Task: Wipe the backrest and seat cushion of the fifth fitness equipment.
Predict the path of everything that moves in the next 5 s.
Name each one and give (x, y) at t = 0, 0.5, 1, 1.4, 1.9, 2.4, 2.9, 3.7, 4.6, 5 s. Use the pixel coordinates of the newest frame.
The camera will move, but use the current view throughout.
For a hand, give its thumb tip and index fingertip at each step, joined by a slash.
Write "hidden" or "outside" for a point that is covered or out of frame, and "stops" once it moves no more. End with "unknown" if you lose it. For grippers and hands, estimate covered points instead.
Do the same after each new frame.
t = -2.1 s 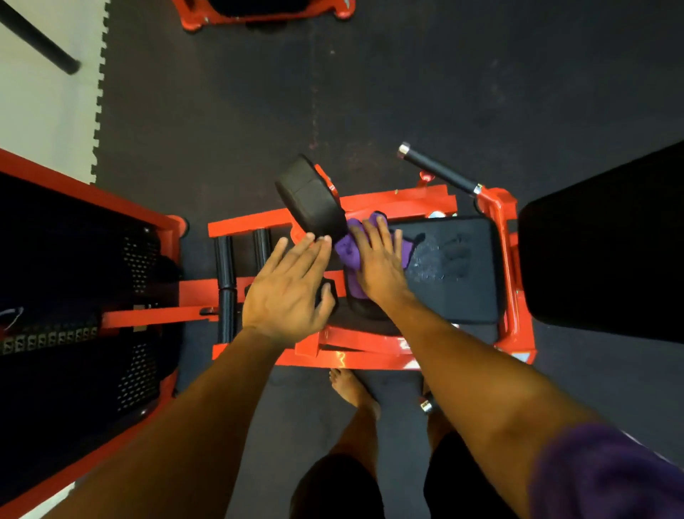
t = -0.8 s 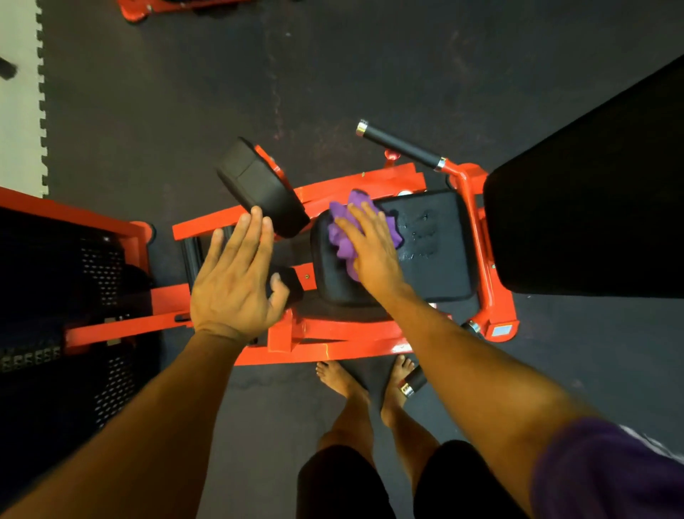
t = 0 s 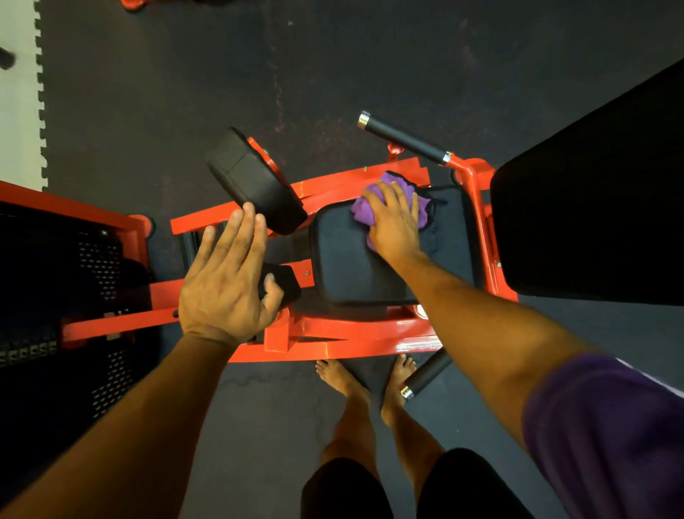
purple cleaning cloth: (391, 207) (386, 228) (436, 270) (441, 224) (446, 202) (447, 318) (268, 344) (296, 351) (274, 326) (261, 327)
left hand: (264, 272)/(251, 215) (265, 272)/(252, 215) (264, 271)/(251, 215) (263, 270)/(251, 214) (265, 271)/(253, 215) (263, 277)/(251, 219) (214, 311)/(207, 259) (221, 303)/(226, 257) (262, 268)/(298, 245) (262, 270)/(301, 243)
right hand: (380, 245)/(367, 204) (381, 253)/(365, 226) (421, 298)/(413, 260) (431, 239)/(432, 207) (448, 204)/(444, 198) (446, 311)/(442, 299) (269, 336)/(261, 296) (299, 335)/(289, 308) (294, 311)/(285, 307) (262, 316)/(273, 312)

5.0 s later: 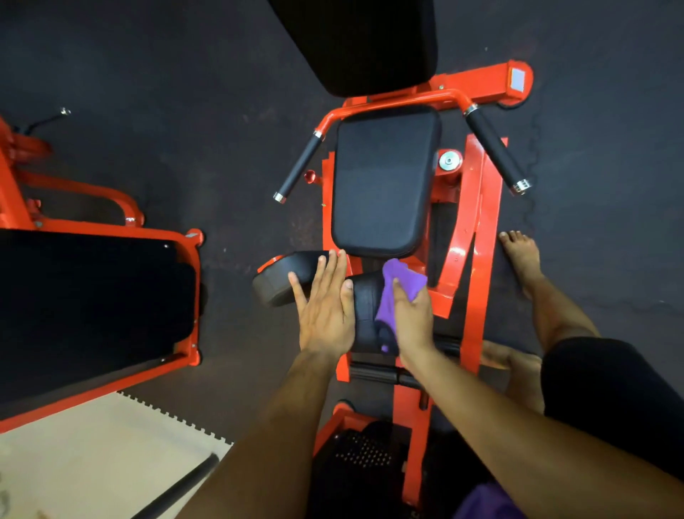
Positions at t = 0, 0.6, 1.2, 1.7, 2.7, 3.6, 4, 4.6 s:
purple cleaning cloth: (395, 300) hidden hidden (358, 329) (338, 220) (285, 275) (300, 259) (240, 274)
left hand: (340, 281)/(333, 251) (359, 277)/(362, 255) (360, 277)/(362, 252) (282, 272)/(259, 252) (249, 277)/(259, 291) (225, 292)/(250, 302) (225, 293)/(251, 304) (331, 309)/(310, 312)

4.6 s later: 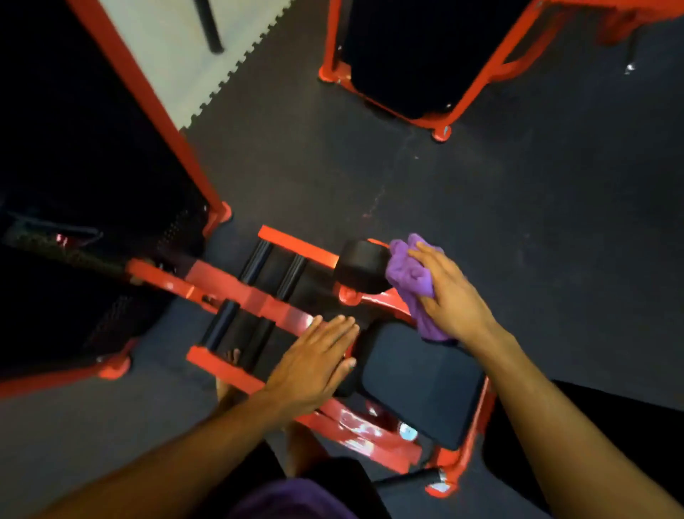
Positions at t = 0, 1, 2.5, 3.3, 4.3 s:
purple cleaning cloth: (416, 284) (362, 287) (364, 289) (359, 260) outside
left hand: (351, 350)/(353, 320) (358, 380)/(364, 354) (350, 346)/(349, 304) (350, 351)/(354, 306) (392, 472)/(417, 441)
right hand: (423, 285)/(416, 258) (355, 290)/(360, 283) (354, 280)/(350, 272) (347, 245)/(349, 256) outside

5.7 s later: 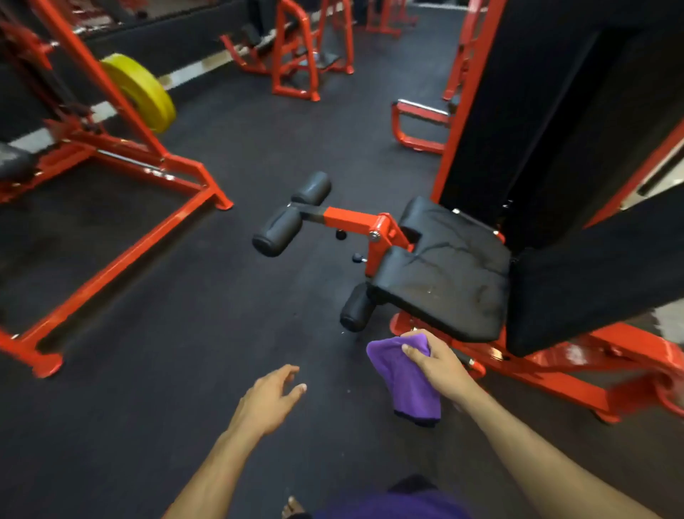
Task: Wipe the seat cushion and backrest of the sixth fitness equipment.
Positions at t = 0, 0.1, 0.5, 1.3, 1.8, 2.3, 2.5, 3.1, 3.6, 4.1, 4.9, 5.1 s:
purple cleaning cloth: (407, 375) (405, 367) (419, 347) (453, 295) (417, 290) (395, 297) (374, 289) (381, 298) (387, 291) (381, 290) (403, 295) (440, 315)
left hand: (303, 385)/(298, 368) (305, 374)/(301, 358) (341, 333)/(344, 313) (388, 262)/(404, 253) (425, 275)/(444, 280) (421, 279)/(439, 285) (421, 277)/(439, 285) (421, 282)/(439, 287) (420, 280)/(439, 287) (420, 280)/(438, 287) (433, 284)/(447, 293) (432, 285)/(452, 294)
right hand: (406, 348)/(399, 342) (407, 341)/(401, 334) (431, 323)/(426, 318) (471, 286)/(471, 285) (427, 295)/(434, 298) (404, 299)/(413, 301) (388, 297)/(392, 297) (396, 299)/(403, 303) (396, 291)/(398, 298) (390, 295)/(387, 298) (410, 293)/(420, 306) (443, 310)/(451, 325)

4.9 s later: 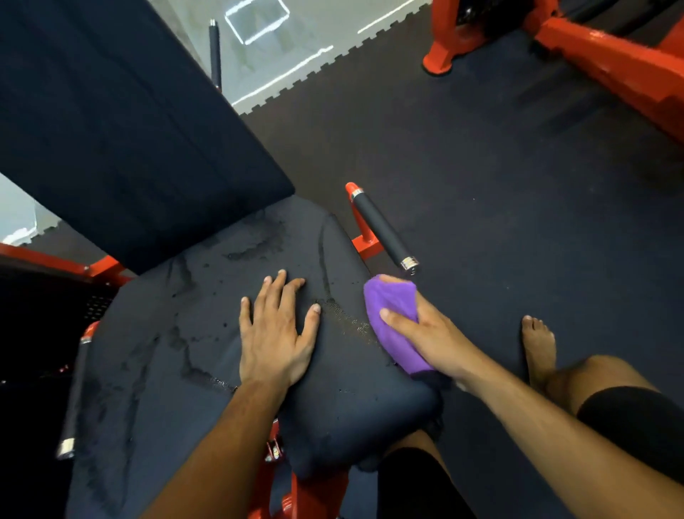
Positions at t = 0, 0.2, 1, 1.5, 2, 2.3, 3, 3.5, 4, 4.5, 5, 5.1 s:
purple cleaning cloth: (394, 323) (353, 253) (392, 284) (319, 209) (321, 217) (316, 211) (315, 210) (296, 201) (278, 197) (242, 213) (216, 228) (237, 219)
left hand: (311, 305)/(298, 281) (313, 305)/(294, 271) (287, 276)/(269, 253) (270, 271)/(250, 243) (271, 269)/(251, 242) (271, 270)/(250, 243) (269, 269)/(250, 241) (274, 269)/(253, 244) (251, 270)/(239, 236) (248, 272)/(237, 240) stops
right hand: (382, 312)/(381, 279) (347, 248)/(351, 228) (375, 275)/(371, 255) (310, 202)/(308, 194) (316, 210)/(312, 203) (310, 202)/(299, 199) (307, 205)/(301, 202) (283, 199)/(285, 197) (266, 199)/(274, 199) (229, 221)/(239, 215) (207, 236)/(208, 233) (229, 225)/(227, 220)

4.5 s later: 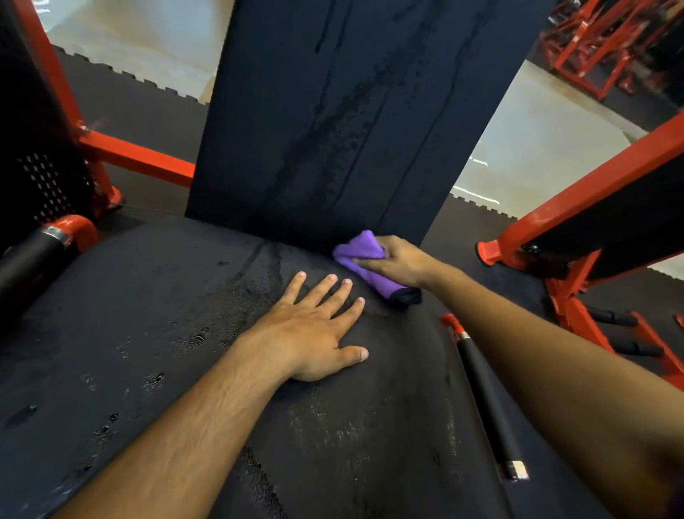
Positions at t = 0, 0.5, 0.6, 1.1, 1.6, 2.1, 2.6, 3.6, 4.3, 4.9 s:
purple cleaning cloth: (371, 265) (339, 257) (365, 267) (311, 245) (349, 264) (276, 242) (320, 258) (258, 234) (300, 253) outside
left hand: (365, 345)/(362, 294) (362, 348)/(361, 297) (363, 348)/(361, 298) (356, 369)/(364, 311) (351, 377)/(361, 315) (350, 376)/(361, 317) (300, 353)/(304, 285) (255, 361)/(259, 281) (255, 360)/(258, 285) outside/(381, 402)
right hand: (355, 262)/(359, 261) (323, 256)/(323, 252) (353, 266)/(352, 259) (300, 247)/(297, 243) (348, 263)/(323, 249) (266, 240)/(250, 229) (316, 254)/(302, 242) (241, 229)/(229, 222) (296, 238)/(288, 240) outside

